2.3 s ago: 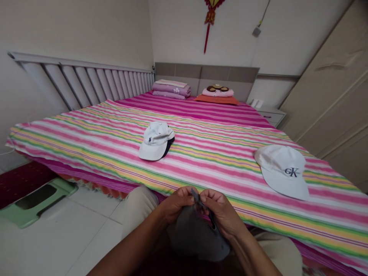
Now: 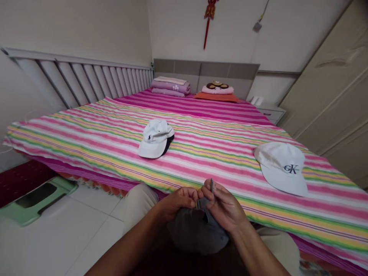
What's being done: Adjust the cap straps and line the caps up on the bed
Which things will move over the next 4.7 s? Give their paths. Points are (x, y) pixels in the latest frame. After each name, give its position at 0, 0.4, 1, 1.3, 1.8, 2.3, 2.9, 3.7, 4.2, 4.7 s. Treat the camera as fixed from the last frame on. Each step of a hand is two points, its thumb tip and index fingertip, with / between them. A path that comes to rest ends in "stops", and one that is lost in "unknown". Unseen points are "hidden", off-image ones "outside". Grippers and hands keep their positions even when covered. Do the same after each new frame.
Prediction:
gray cap with white lettering: (199, 230) (197, 224) (201, 230) (202, 229) (201, 229) (201, 230) (201, 229) (200, 225) (207, 231) (207, 231)
left hand: (197, 205)/(196, 202) (199, 199)/(196, 196) (200, 201)/(199, 193) (200, 198)/(199, 195) (199, 198)/(198, 194) (199, 199)/(197, 194) (199, 199)/(196, 194) (199, 198)/(198, 190) (200, 197)/(201, 197) (195, 191)/(199, 198)
right hand: (212, 187)/(211, 191) (211, 185)/(213, 191) (204, 191)/(207, 193) (204, 190)/(208, 193) (203, 195)/(205, 197) (203, 194)/(206, 193) (203, 193)/(203, 194) (205, 194)/(203, 178) (207, 195)/(212, 205) (209, 192)/(214, 203)

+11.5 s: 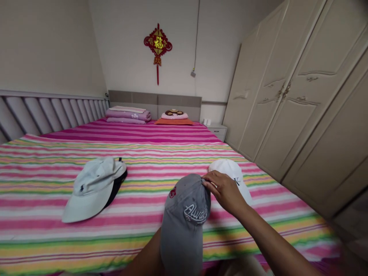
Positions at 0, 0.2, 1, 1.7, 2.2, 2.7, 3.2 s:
gray cap with white lettering: (186, 219) (195, 204) (197, 181) (197, 184) (199, 184) stops
right hand: (203, 181)/(201, 180) (211, 174)/(209, 172) (198, 153)/(198, 152) (214, 194)/(215, 203) (216, 196)/(216, 205) (218, 198)/(218, 204) (218, 206)/(216, 210)

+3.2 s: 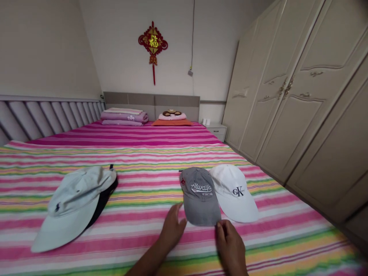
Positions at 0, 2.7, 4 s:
white cap with small pony logo: (76, 202) (102, 214) outside
left hand: (183, 218)/(182, 203) outside/(79, 253) outside
right hand: (220, 223)/(218, 227) (174, 247)/(179, 255) outside

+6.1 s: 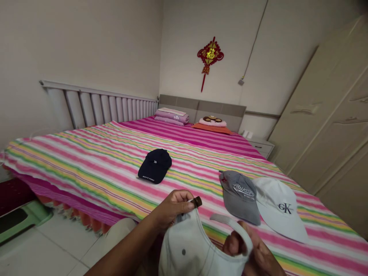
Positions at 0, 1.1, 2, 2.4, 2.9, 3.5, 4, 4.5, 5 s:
white cap with small pony logo: (198, 247) (201, 258) (196, 259) (197, 258) (198, 261) (198, 260) (197, 262) (196, 267) (194, 267)
left hand: (195, 206)/(195, 206) (203, 221)/(203, 211) (196, 215)/(199, 207) (201, 219)/(202, 209) (203, 225)/(206, 213) (205, 229)/(210, 216) (205, 228)/(208, 213) (203, 224)/(203, 210) (202, 224)/(203, 215)
right hand: (253, 248)/(240, 244) (233, 221)/(233, 231) (216, 220)/(219, 232) (214, 222)/(219, 234) (210, 219)/(215, 231) (210, 219)/(214, 232) (207, 218)/(211, 232) (209, 219)/(212, 233) (207, 220)/(209, 233)

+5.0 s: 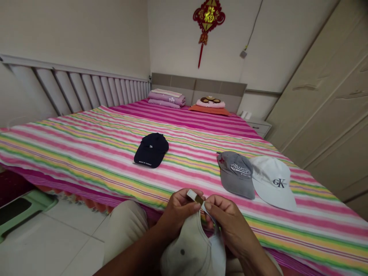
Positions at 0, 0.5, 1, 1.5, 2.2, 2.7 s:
white cap with small pony logo: (193, 244) (192, 246) (194, 246) (198, 247) (199, 249) (195, 246)
left hand: (200, 205)/(201, 195) (199, 207)/(199, 197) (197, 205)/(196, 194) (183, 184)/(202, 197) (201, 207)/(199, 209) (198, 197)/(195, 202)
right hand: (205, 201)/(207, 212) (203, 200)/(205, 214) (203, 203)/(208, 214) (207, 204)/(212, 213) (208, 207)/(213, 215) (215, 200)/(208, 205)

